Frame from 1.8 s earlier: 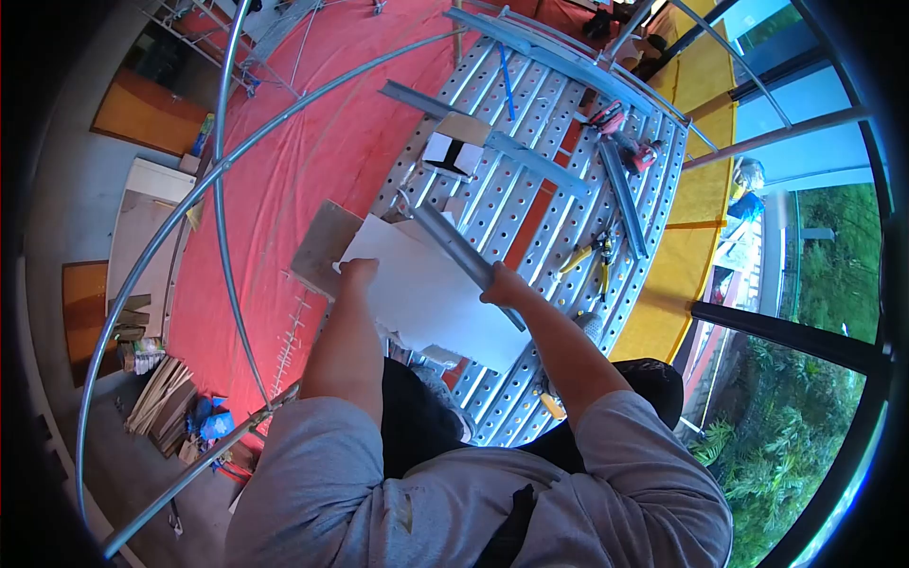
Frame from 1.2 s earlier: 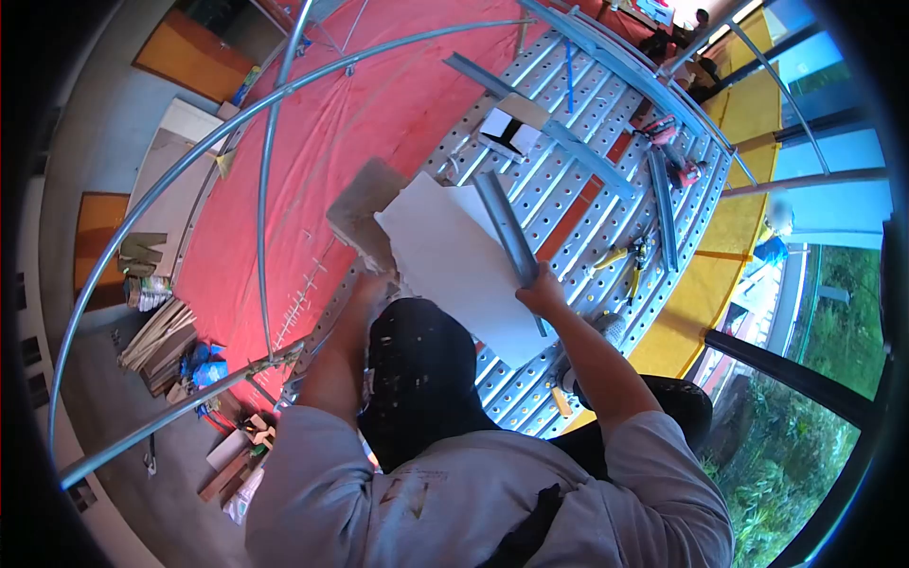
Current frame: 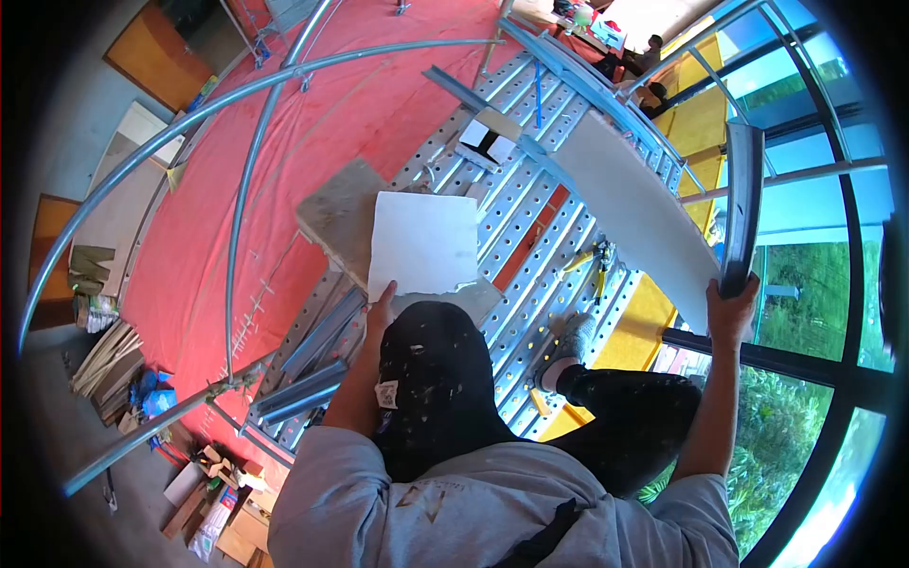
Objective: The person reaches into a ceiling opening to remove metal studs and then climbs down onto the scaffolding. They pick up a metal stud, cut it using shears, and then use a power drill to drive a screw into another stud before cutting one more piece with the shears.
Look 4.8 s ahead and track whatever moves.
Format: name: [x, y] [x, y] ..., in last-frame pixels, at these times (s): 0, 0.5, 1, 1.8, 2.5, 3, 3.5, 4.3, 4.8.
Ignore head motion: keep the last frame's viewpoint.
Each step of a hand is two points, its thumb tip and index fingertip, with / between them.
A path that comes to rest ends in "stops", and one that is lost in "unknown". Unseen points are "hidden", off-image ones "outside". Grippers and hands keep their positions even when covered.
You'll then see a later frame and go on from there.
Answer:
short metal stud: [740, 213] [753, 239] [784, 259] [799, 261] [751, 238] [738, 244] [743, 258] [732, 279] [724, 276]
long white drywall offcut: [639, 213] [696, 251] [721, 243] [698, 215] [654, 191] [584, 159] [577, 173] stops
stacked white and grey drywall scraps: [412, 244] [430, 246] [501, 207] [585, 157] [538, 183] stops
mottled grey drywall piece: [341, 213] [341, 213] [341, 213] [341, 213] [341, 213] [341, 213] [341, 213] [399, 240] [453, 151]
left hand: [392, 285]/[397, 284] [392, 280]/[402, 284] [456, 219]/[451, 211] [566, 156]/[554, 163] [632, 248]/[637, 244] [571, 178]/[566, 180] [390, 192]/[363, 187] [372, 275]/[353, 280] [410, 174]/[412, 167]
right hand: [717, 280]/[746, 270] [739, 298]/[761, 288] [754, 304]/[776, 303] [743, 302]/[772, 312] [710, 268]/[728, 271] [703, 286]/[719, 281] [706, 304]/[718, 298] [700, 315]/[710, 314] [695, 317]/[704, 313]

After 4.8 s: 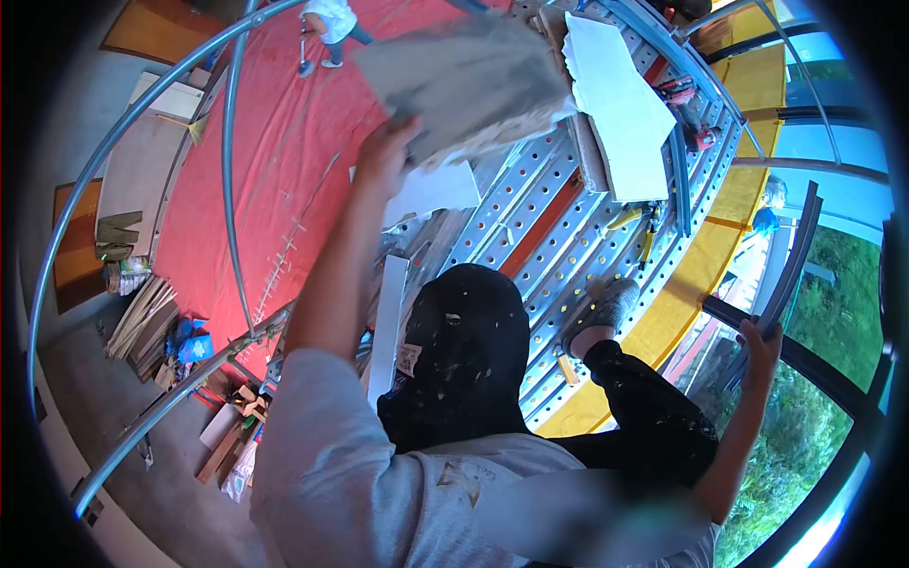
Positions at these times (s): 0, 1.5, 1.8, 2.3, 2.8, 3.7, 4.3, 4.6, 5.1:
short metal stud: [788, 280] [776, 288] [769, 289] [760, 284] [744, 263] [733, 265] [736, 289] [746, 286] [737, 280]
mottled grey drywall piece: [466, 88] [575, 121] [575, 121] [575, 121] hidden hidden hidden hidden hidden
square white drywall piece: [429, 190] [435, 129] [565, 106] [576, 115] stops
short shiny metal stud: [307, 360] [307, 360] [307, 360] [307, 360] [307, 360] [293, 384] [309, 327] [269, 347] [269, 330]
left hand: [417, 117]/[421, 108] [387, 161]/[389, 162] [531, 126]/[522, 126] [325, 288]/[314, 275] [345, 370]/[342, 360] [316, 373]/[314, 362] [293, 303]/[298, 288] [231, 309]/[264, 290] [248, 301]/[253, 288]
right hand: [749, 321]/[759, 316] [739, 334]/[749, 330] [736, 337]/[744, 333] [732, 332]/[740, 329] [713, 319]/[731, 306] [708, 327]/[745, 306] [699, 358]/[741, 331] [705, 353]/[733, 332] [691, 356]/[724, 311]

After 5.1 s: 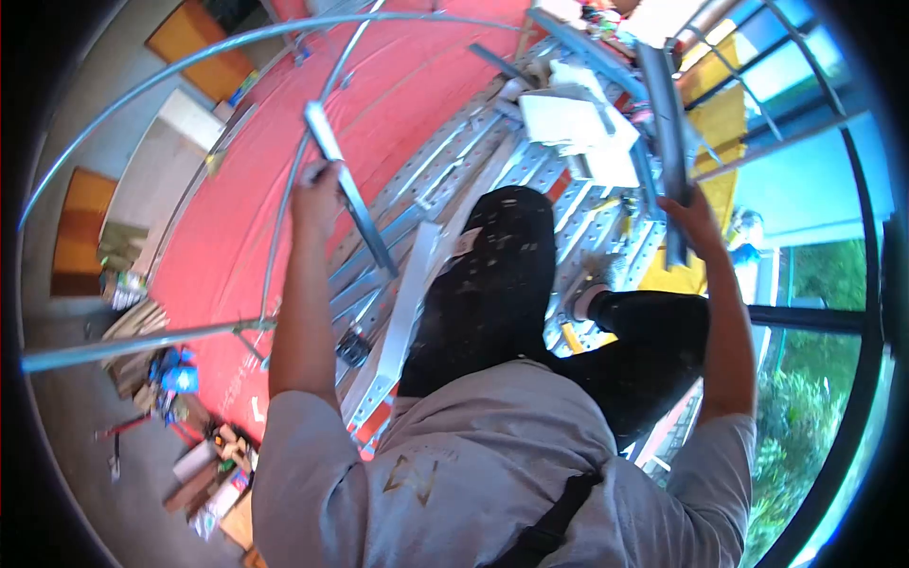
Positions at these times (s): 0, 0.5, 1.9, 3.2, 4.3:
short metal stud: [669, 145] [690, 128] [696, 194] [676, 183] [505, 173]
short shiny metal stud: [348, 187] [647, 121] [686, 200] [667, 192] [496, 176]
short metal stud: [321, 308] [321, 308] [321, 308] [321, 308] [362, 232]
left hand: [338, 163]/[339, 165] [649, 57]/[650, 62] [507, 279]/[503, 280] [380, 341]/[357, 331] [352, 276]/[344, 255]
right hand: [661, 198]/[678, 184] [701, 177]/[653, 146] [690, 224]/[681, 218] [669, 216]/[675, 202] [547, 222]/[552, 198]

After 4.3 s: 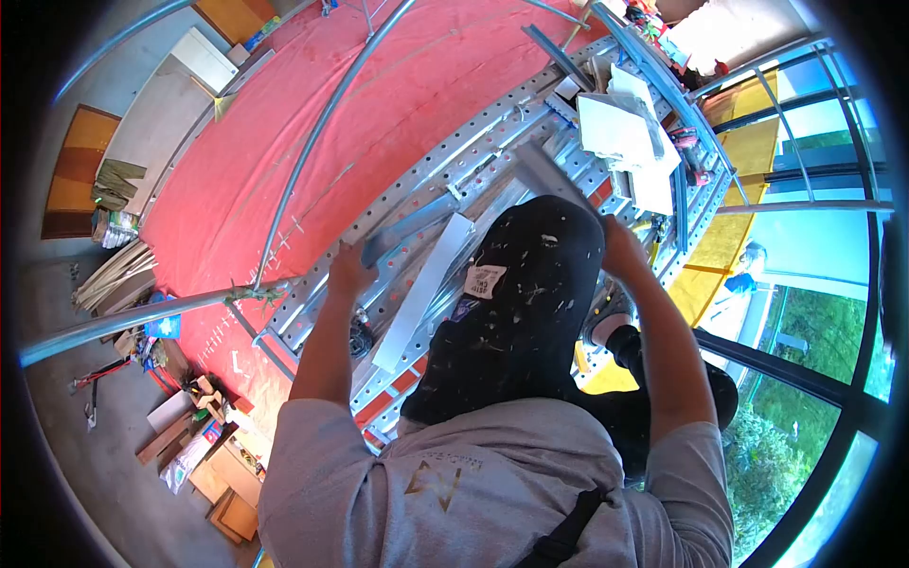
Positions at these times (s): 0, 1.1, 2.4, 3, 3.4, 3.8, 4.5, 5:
short metal stud: [560, 185] [569, 238] hidden hidden hidden hidden hidden hidden
short shiny metal stud: [551, 187] [557, 237] hidden hidden hidden hidden hidden hidden
short metal stud: [398, 231] hidden [371, 260] [351, 284] [378, 246] [393, 235] [424, 215] [409, 233]
yellow utility knife: [581, 358] [581, 358] [581, 358] [581, 358] [570, 351] [559, 344] [619, 241] [536, 170]
left hand: [369, 265]/[361, 240] [501, 233]/[496, 214] [387, 291]/[365, 270] [356, 270]/[344, 257] [389, 261]/[367, 244] [411, 257]/[392, 242] [435, 240]/[425, 223] [528, 196]/[520, 178]
right hand: [595, 248]/[603, 223] [526, 243]/[519, 237] [555, 353]/[561, 350] [568, 349]/[571, 351] [565, 345]/[567, 343] [567, 321]/[573, 324] [623, 230]/[620, 225] [557, 165]/[553, 165]

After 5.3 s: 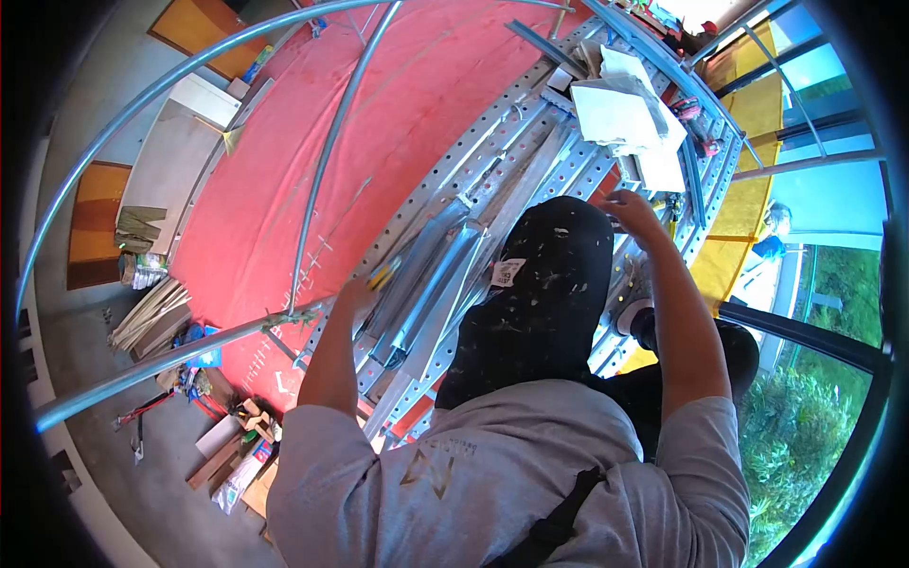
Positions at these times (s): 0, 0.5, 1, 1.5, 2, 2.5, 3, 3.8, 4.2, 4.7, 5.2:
yellow utility knife: [382, 275] [387, 320] hidden hidden hidden hidden hidden hidden hidden hidden hidden
long spliced metal stud: [650, 51] [650, 51] [650, 51] [650, 51] [650, 51] [650, 51] [657, 54] [658, 51] [687, 40] [714, 31] [765, 43]
left hand: [378, 293]/[368, 284] [408, 248]/[397, 239] outside outside outside outside outside outside outside outside outside
right hand: [599, 203]/[601, 201] [694, 191]/[703, 189] [698, 120]/[705, 127] [711, 111]/[713, 120] [707, 111]/[707, 117] [715, 110]/[714, 115] [720, 107]/[717, 109] [716, 98]/[714, 103] [743, 72]/[746, 75] [759, 41]/[762, 42] unknown

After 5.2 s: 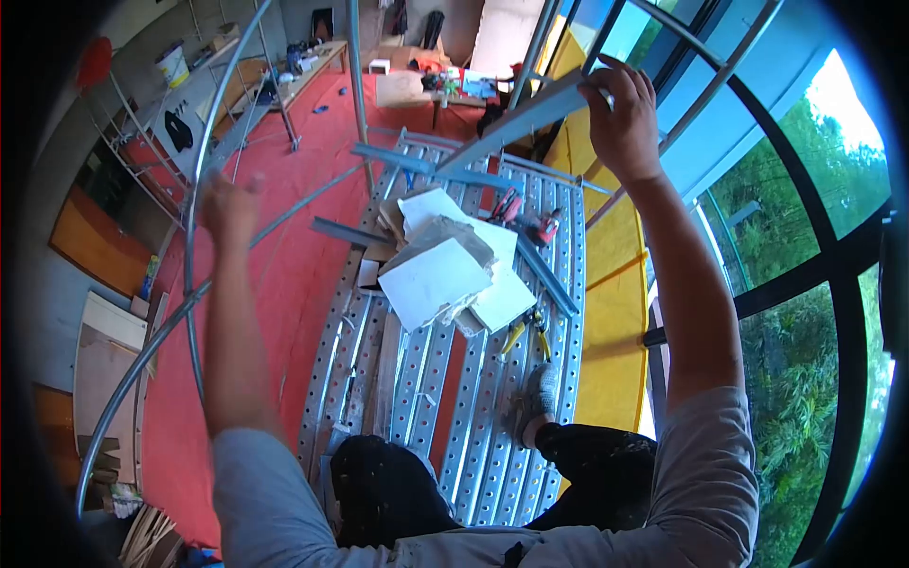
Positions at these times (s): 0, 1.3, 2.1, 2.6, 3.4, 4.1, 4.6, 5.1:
long spliced metal stud: [523, 119] [431, 290] [537, 218] [559, 264] [574, 256] [554, 278] [581, 251] [565, 270]
yellow-handled shears: [528, 331] [528, 331] [528, 331] [528, 331] [528, 331] [521, 335] [537, 363] [545, 373]
left hand: [254, 174]/[214, 173] [468, 364]/[455, 333] [427, 397]/[392, 361] [541, 363]/[508, 351] [548, 353]/[516, 325] [546, 356]/[522, 325] [551, 377]/[533, 370] [525, 443]/[528, 401]
right hand: [588, 86]/[591, 78] [583, 427]/[610, 380] [621, 379]/[649, 356] [635, 383]/[660, 361] [638, 370]/[659, 351] [630, 372]/[653, 350] [649, 362]/[668, 344] [656, 370]/[674, 346]

